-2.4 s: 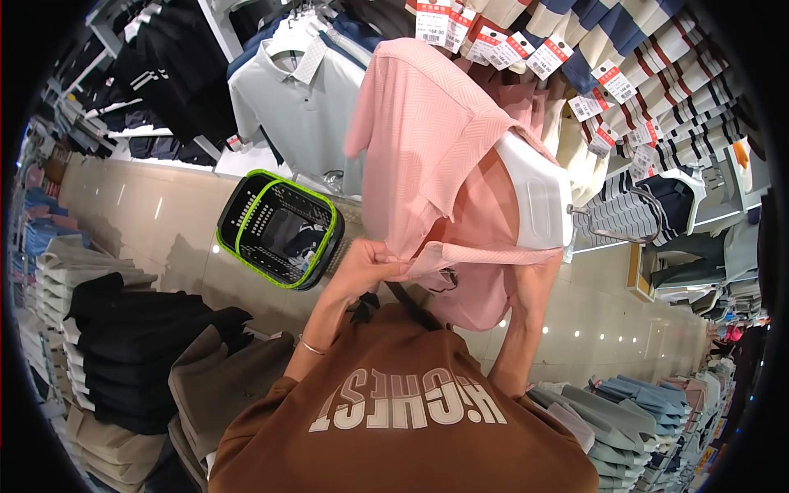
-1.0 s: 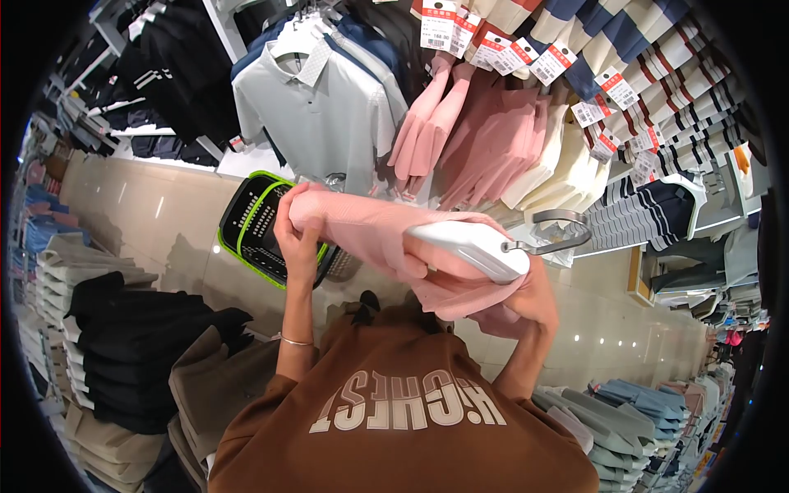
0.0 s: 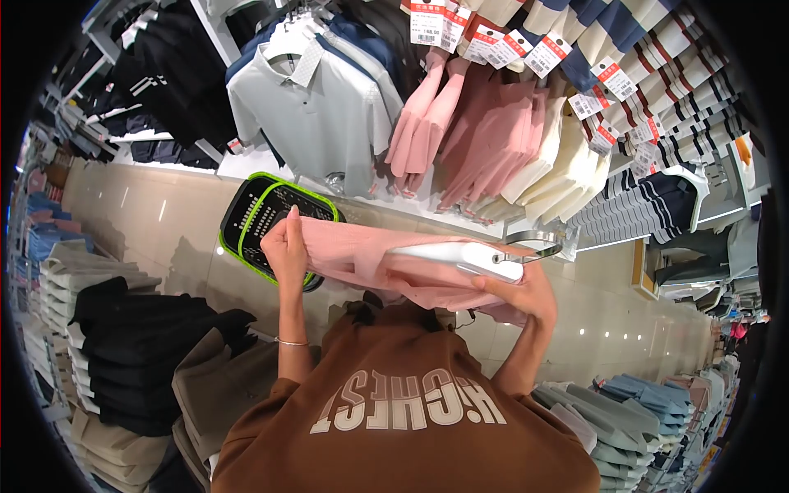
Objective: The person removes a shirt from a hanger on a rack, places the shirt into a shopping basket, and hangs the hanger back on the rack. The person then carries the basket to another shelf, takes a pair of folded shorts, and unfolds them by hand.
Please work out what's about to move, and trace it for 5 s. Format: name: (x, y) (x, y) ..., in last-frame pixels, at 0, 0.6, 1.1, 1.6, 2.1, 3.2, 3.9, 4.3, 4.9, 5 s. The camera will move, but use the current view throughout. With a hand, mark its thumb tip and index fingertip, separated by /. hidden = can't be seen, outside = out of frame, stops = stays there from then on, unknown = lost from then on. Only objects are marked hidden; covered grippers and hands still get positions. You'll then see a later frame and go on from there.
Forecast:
pink polo shirt: (376, 263) (389, 262) (407, 280) (424, 268) (432, 270) (420, 251) (301, 230) (256, 222) (183, 223) (163, 225)
white plastic hanger: (487, 260) (516, 287) (518, 269) (512, 249) (522, 238) (463, 197) (599, 218) (590, 208) stops
left hand: (293, 210)/(296, 240) (310, 198)/(307, 223) (340, 204)/(337, 224) (357, 244)/(352, 211) (358, 235)/(366, 219) (404, 257)/(403, 250) (261, 212)/(265, 212) (212, 193)/(206, 184) (122, 163)/(131, 148) (93, 167)/(102, 146)
right hand: (478, 282)/(478, 256) (515, 313)/(505, 283) (511, 298)/(507, 263) (507, 278)/(513, 238) (518, 263)/(520, 225) (457, 224)/(465, 213) (590, 224)/(581, 213) (581, 214)/(573, 206) stops

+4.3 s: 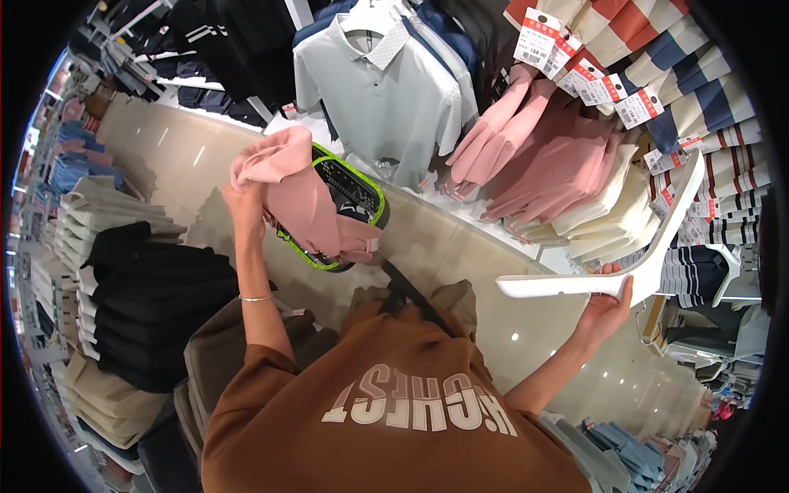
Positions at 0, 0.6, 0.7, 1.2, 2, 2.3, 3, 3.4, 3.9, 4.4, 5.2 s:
pink polo shirt: (300, 195) (223, 185) (201, 184) (304, 203) (339, 221) stops
white plastic hanger: (641, 276) (642, 280) (641, 281) (631, 284) (629, 278) (646, 263) (615, 190) (637, 196) (591, 147) (584, 132) (572, 131)
left hand: (266, 168)/(260, 155) (166, 124)/(179, 105) (128, 126)/(143, 100) (275, 191)/(278, 184) (376, 299)/(374, 302) (384, 290)/(383, 293) (390, 291)/(388, 293) (386, 297)/(384, 298) (402, 277)/(399, 277) unknown
right hand: (633, 280)/(626, 268) (631, 282)/(625, 272) (631, 281)/(625, 272) (621, 284)/(616, 276) (620, 287)/(616, 281) (642, 272)/(634, 272) (621, 192)/(613, 203) (638, 204)/(630, 210) (585, 149)/(594, 141) (592, 89)/(582, 92) (586, 100)/(582, 98)

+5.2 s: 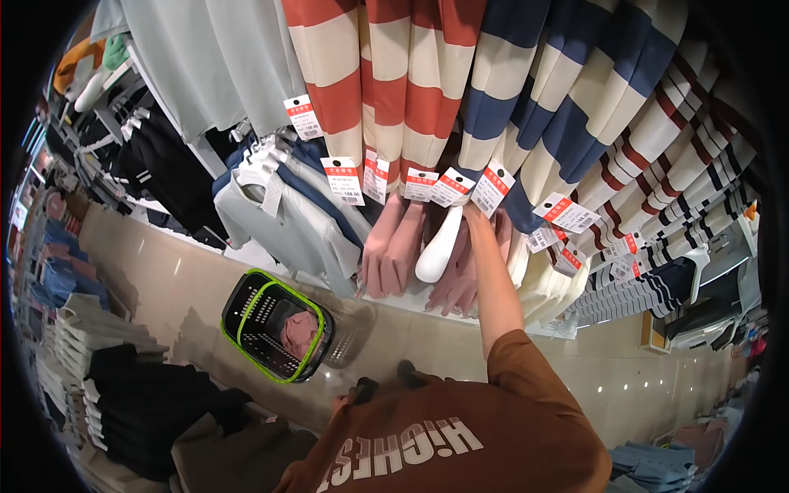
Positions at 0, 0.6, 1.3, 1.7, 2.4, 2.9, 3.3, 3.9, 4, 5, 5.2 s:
pink polo shirt: (298, 332) (298, 332) (298, 332) (298, 332) (298, 332) (298, 332) (298, 332) (292, 335) (294, 337) (276, 332) (265, 327)
black shopping basket with green handles: (277, 325) (277, 325) (277, 325) (277, 325) (277, 325) (277, 325) (278, 327) (270, 325) (272, 325) (248, 319) (238, 310)
left hand: (352, 395)/(352, 397) (353, 393)/(353, 395) (321, 409)/(322, 410) (282, 399)/(284, 400) (279, 414)/(281, 415) (298, 411)/(292, 414) (298, 412)/(295, 412) (291, 407)/(291, 409) (288, 405)/(288, 408) (239, 391)/(242, 392) (232, 388)/(236, 389)
right hand: (458, 188)/(455, 185) (434, 248)/(439, 251) (397, 375)/(399, 374) (346, 370)/(348, 371) (282, 335)/(286, 333) (300, 328)/(314, 321) (309, 334)/(318, 339) (297, 330)/(301, 335) (299, 332)/(303, 336) (269, 318)/(268, 320) (252, 313)/(252, 314)

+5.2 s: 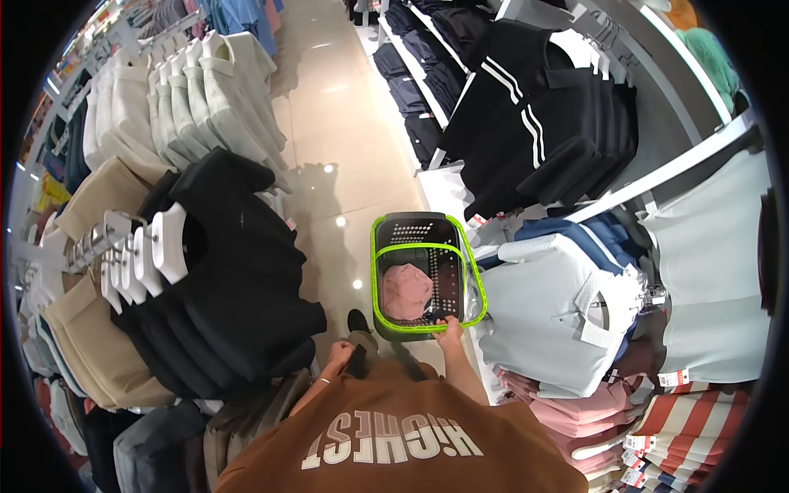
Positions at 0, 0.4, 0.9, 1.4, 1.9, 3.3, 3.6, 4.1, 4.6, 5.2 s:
pink polo shirt: (406, 291) (407, 261) (407, 246) (400, 228) (381, 195) (364, 142) (367, 148) (377, 168) (379, 170) (369, 142)
black shopping basket with green handles: (419, 276) (417, 243) (417, 224) (404, 198) (380, 161) (360, 103) (363, 108) (380, 128) (382, 131) (366, 102)
left hand: (353, 348)/(352, 347) (347, 326)/(347, 327) (351, 301)/(349, 304) (340, 265)/(339, 268) (315, 218)/(315, 222) (307, 130)/(306, 136) (317, 123)/(315, 128) (322, 118)/(323, 122) (323, 112)/(323, 116) (324, 89)/(322, 94)
right hand: (446, 318)/(446, 318) (449, 266)/(449, 266) (450, 243)/(454, 247) (436, 219)/(437, 219) (414, 164)/(415, 166) (383, 98)/(383, 102) (387, 105)/(386, 109) (398, 139)/(396, 143) (389, 150)/(386, 152) (382, 110)/(380, 114)

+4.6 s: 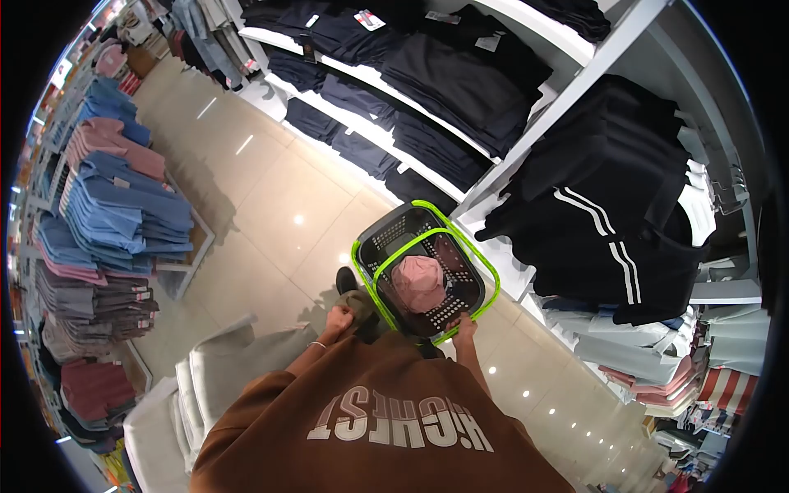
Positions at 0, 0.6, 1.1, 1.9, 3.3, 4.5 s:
pink polo shirt: (418, 283) (375, 249) (375, 254) (403, 274) (331, 208) (279, 182)
black shopping basket with green handles: (419, 271) (372, 245) (372, 250) (408, 267) (327, 204) (261, 168)
left hand: (352, 312)/(352, 311) (318, 271)/(318, 275) (318, 279)/(318, 281) (329, 279)/(328, 282) (277, 235)/(277, 239) (235, 153)/(242, 147)
right hand: (461, 311)/(461, 317) (426, 275)/(426, 278) (412, 288)/(414, 299) (444, 317)/(444, 326) (358, 231)/(357, 237) (207, 171)/(206, 178)

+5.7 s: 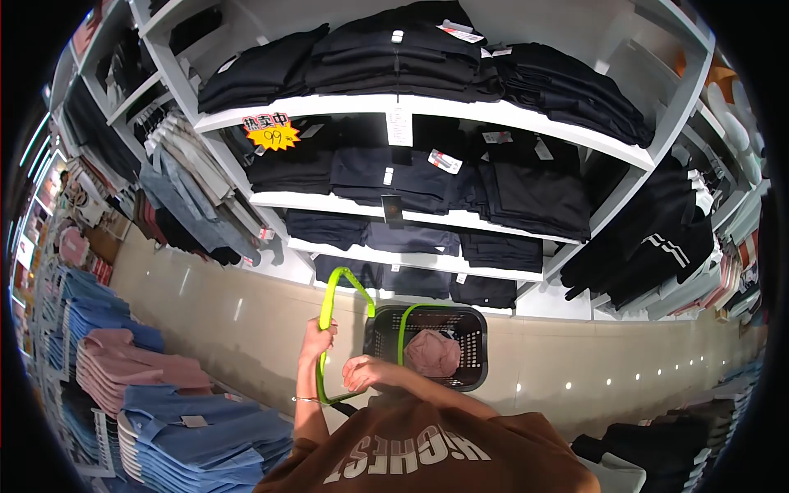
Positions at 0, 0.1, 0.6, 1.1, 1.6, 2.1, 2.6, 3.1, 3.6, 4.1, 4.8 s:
pink polo shirt: (432, 354) (425, 352) (413, 350) (398, 345) stops
black shopping basket with green handles: (425, 348) (417, 347) (402, 344) (388, 338) stops
left hand: (335, 330)/(336, 325) (334, 329)/(334, 324) (384, 337)/(380, 327) (415, 369)/(415, 369) (378, 409)/(375, 410) (384, 420)/(380, 421) (389, 419)/(384, 421) (385, 411)/(380, 418) (380, 412)/(379, 413) (404, 424)/(398, 427) (442, 410)/(434, 412)
right hand: (351, 380)/(346, 377) (353, 380)/(349, 377) (359, 373)/(358, 371) (407, 373)/(405, 369) (424, 376)/(425, 373) (433, 372)/(436, 372) (433, 365)/(436, 367) (442, 375)/(440, 378) (475, 413)/(473, 412) (492, 406)/(489, 406) (523, 380)/(520, 381)

